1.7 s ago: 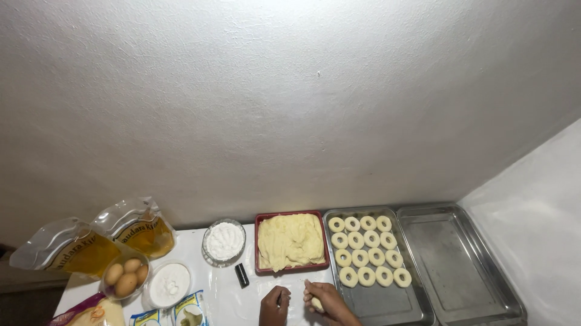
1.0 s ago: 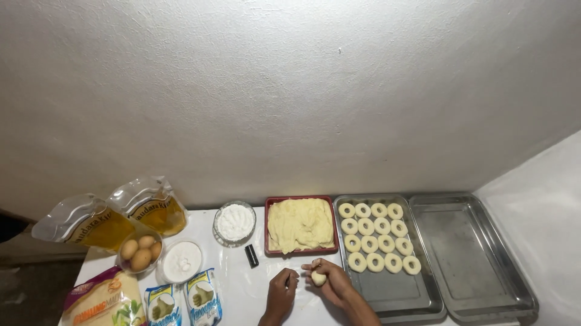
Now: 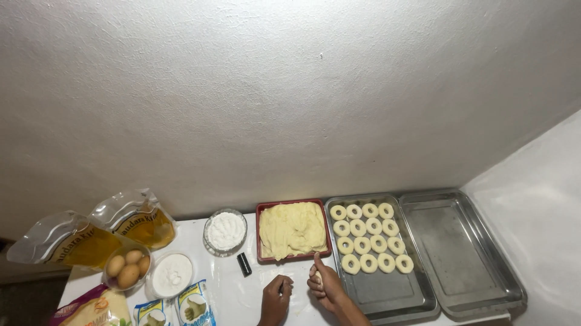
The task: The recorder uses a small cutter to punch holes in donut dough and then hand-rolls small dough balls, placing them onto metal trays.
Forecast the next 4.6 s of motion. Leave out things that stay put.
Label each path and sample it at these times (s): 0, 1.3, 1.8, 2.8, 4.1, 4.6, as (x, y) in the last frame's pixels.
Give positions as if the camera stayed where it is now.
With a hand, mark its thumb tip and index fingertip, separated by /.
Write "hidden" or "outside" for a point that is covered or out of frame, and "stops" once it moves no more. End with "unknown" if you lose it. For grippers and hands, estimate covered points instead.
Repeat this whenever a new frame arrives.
right hand: (319, 254)/(313, 273) (317, 256)/(312, 269) (309, 261)/(303, 273) (303, 264)/(297, 271) (309, 261)/(303, 271) (305, 262)/(302, 272)

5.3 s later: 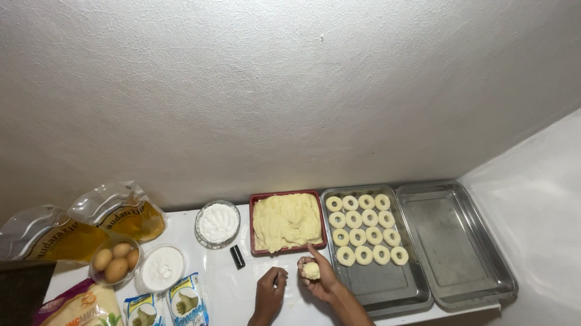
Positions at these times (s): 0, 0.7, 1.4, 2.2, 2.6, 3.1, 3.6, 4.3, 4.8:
right hand: (309, 244)/(302, 265) (313, 246)/(310, 267) (303, 251)/(295, 256) (308, 247)/(304, 261) (306, 246)/(293, 254) (304, 251)/(294, 253) (317, 243)/(311, 263) (309, 248)/(300, 255) (307, 247)/(294, 249)

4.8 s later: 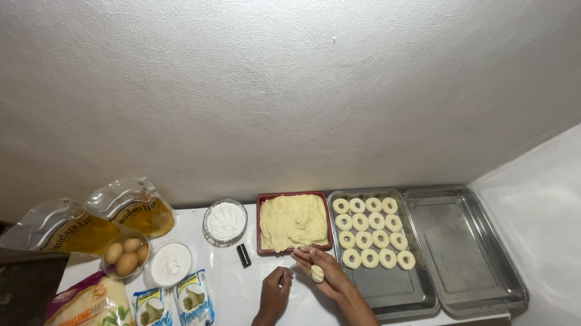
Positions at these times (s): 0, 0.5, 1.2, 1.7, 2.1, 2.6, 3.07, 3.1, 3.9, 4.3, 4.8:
small pale dough ball: (317, 273) (319, 271) (300, 274) hidden hidden hidden hidden hidden (300, 264) hidden hidden
left hand: (287, 273)/(290, 276) (287, 274)/(290, 276) (279, 255)/(292, 247) (288, 261)/(300, 257) (290, 262)/(305, 256) (291, 259)/(305, 252) (286, 258)/(303, 248) (286, 259)/(303, 248) (293, 256)/(304, 250) (291, 261)/(294, 244) (292, 259)/(308, 251)
right hand: (313, 247)/(301, 248) (323, 243)/(308, 248) (303, 257)/(290, 247) (285, 262)/(292, 236) (282, 258)/(294, 229) (284, 249)/(299, 222) (269, 275)/(286, 241) (272, 267)/(288, 235) (295, 230)/(290, 226) (282, 248)/(293, 232) (284, 235)/(303, 216)

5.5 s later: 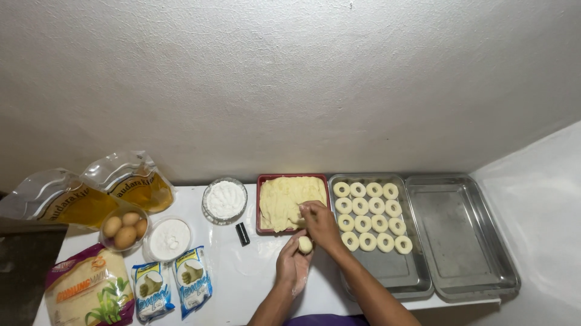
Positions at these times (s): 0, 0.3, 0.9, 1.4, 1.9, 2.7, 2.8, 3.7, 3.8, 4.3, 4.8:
left hand: (296, 238)/(307, 228) (288, 236)/(295, 219) (280, 234)/(293, 232) (295, 237)/(304, 228) (278, 234)/(290, 221) (295, 239)/(302, 234) (294, 239)/(305, 231) (284, 237)/(296, 225) (278, 237)/(292, 223) (285, 236)/(298, 227) (281, 239)/(309, 228)
right hand: (302, 208)/(299, 206) (284, 236)/(297, 217) (272, 249)/(289, 223) (306, 206)/(305, 203) (273, 259)/(287, 231) (297, 213)/(307, 197) (300, 210)/(307, 198) (274, 254)/(290, 227) (269, 267)/(283, 234) (293, 217)/(305, 204) (294, 215)/(310, 198)

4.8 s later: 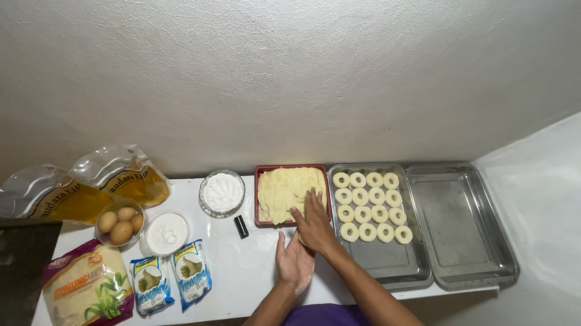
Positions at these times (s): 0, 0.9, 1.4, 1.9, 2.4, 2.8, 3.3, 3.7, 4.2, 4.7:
left hand: (279, 233)/(308, 222) (284, 230)/(296, 217) (290, 232)/(303, 220) (292, 234)/(304, 225) (284, 235)/(291, 219) (289, 234)/(303, 228) (285, 228)/(302, 220) (286, 228)/(300, 220) (292, 233)/(306, 223) (291, 232)/(306, 225)
right hand: (293, 208)/(309, 192) (282, 233)/(298, 208) (284, 219)/(305, 198) (291, 212)/(302, 195) (284, 226)/(294, 211) (281, 222)/(295, 198) (280, 227)/(297, 199) (295, 217)/(304, 201) (289, 215)/(306, 194) (287, 213)/(305, 190)

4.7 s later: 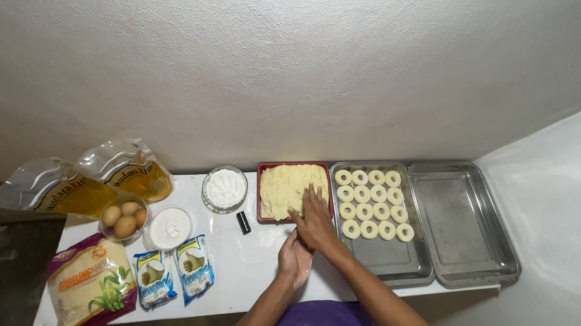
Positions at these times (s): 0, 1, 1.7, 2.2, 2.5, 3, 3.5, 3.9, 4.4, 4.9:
left hand: (292, 230)/(307, 223) (294, 230)/(308, 223) (300, 231)/(308, 225) (287, 230)/(298, 217) (294, 230)/(309, 221) (293, 228)/(311, 219) (281, 228)/(298, 215) (294, 230)/(312, 222) (279, 229)/(298, 217) (293, 230)/(312, 222)
right hand: (289, 210)/(307, 187) (286, 220)/(305, 198) (312, 198)/(313, 201) (276, 257)/(289, 225) (292, 222)/(310, 200) (313, 202)/(321, 187) (280, 261)/(288, 230) (316, 198)/(318, 188) (274, 277)/(283, 237) (316, 198)/(318, 187)

